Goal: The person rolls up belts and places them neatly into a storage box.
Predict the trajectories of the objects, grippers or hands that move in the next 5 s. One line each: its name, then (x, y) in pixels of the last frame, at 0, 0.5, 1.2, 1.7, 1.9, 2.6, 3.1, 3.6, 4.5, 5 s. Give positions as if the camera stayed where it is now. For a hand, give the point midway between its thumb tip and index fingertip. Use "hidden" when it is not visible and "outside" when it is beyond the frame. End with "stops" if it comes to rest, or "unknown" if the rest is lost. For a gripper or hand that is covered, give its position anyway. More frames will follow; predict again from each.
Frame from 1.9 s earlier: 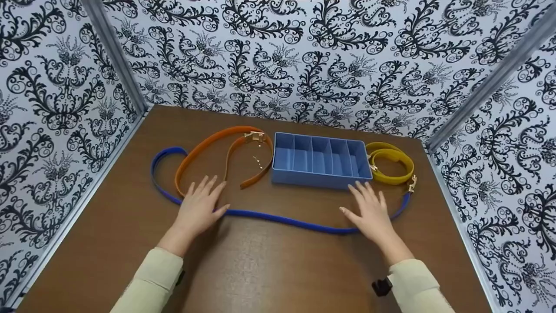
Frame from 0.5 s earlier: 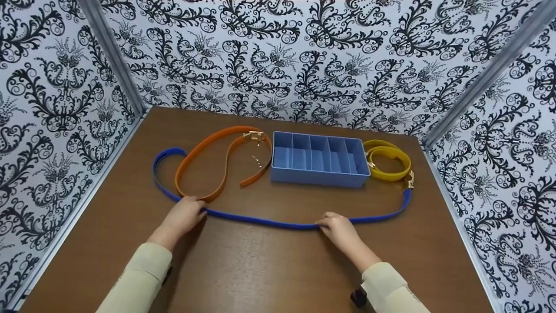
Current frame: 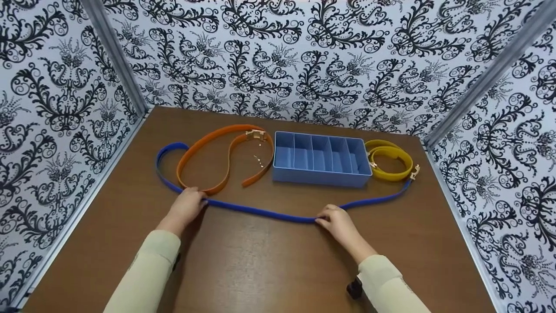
blue belt: (265, 213) (265, 199) (265, 186) (265, 186) (265, 195) (265, 207) (264, 210) (267, 215) (281, 212) (281, 209)
left hand: (208, 203) (208, 192) (212, 180) (210, 186) (211, 192) (184, 182) (175, 194) (152, 197) (148, 194) (157, 193)
right hand: (317, 222) (314, 209) (313, 195) (313, 201) (314, 205) (317, 216) (319, 221) (328, 224) (348, 215) (350, 214)

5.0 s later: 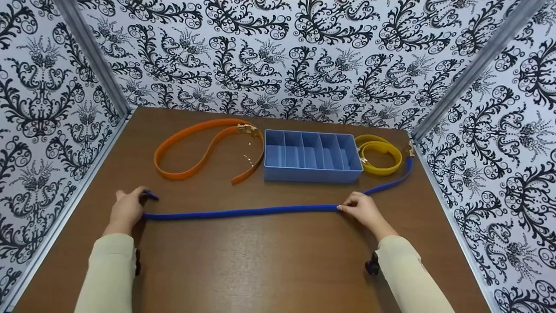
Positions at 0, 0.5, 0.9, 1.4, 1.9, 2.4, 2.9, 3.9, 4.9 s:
blue belt: (274, 210) (275, 209) (275, 209) (274, 208) (273, 213) (270, 216) (264, 219) (289, 218) (293, 200)
left hand: (144, 198) (148, 196) (141, 198) (138, 201) (137, 204) (143, 204) (147, 203) (174, 205) (204, 216)
right hand: (343, 211) (342, 211) (342, 211) (341, 208) (318, 202) (275, 222) (269, 229) (292, 224) (305, 203)

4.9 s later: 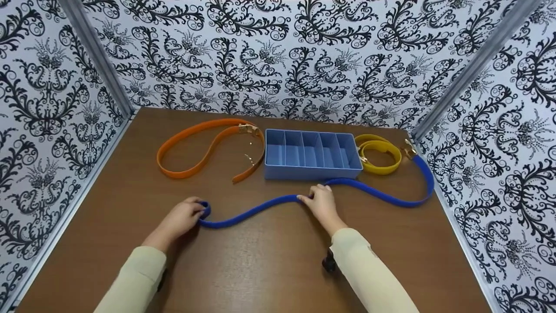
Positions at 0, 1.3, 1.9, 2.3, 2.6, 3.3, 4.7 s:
blue belt: (294, 198) (305, 191) (307, 180) (307, 180) (305, 179) (302, 180) (298, 178)
left hand: (205, 214) (225, 209) (236, 218) (247, 223) (252, 221) (260, 214) (258, 209)
right hand: (305, 201) (251, 228) (257, 217) (257, 209) (260, 212) (269, 216) (264, 214)

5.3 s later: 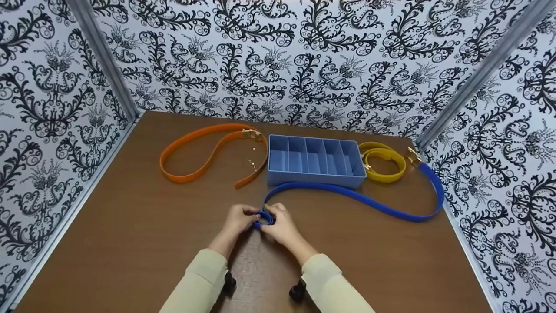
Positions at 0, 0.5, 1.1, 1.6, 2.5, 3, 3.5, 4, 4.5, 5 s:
blue belt: (300, 185) (298, 184) (298, 185) (296, 185) (292, 184) (290, 184) (284, 184) stops

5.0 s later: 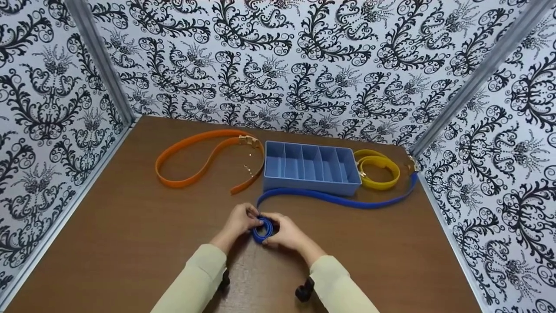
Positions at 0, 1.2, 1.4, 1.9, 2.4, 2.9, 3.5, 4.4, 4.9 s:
blue belt: (280, 191) (281, 193) (282, 192) (282, 191) (280, 192) (283, 197) (282, 206) (295, 211) (297, 213)

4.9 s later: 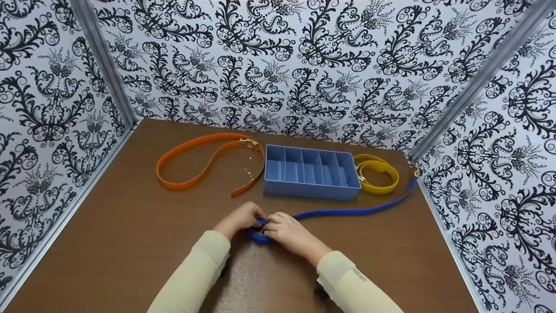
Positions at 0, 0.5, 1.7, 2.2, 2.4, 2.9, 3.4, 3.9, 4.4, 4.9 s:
blue belt: (297, 217) (300, 222) (261, 236) (261, 231) (262, 230) (268, 236) (265, 234) (267, 231) (269, 237) (267, 236)

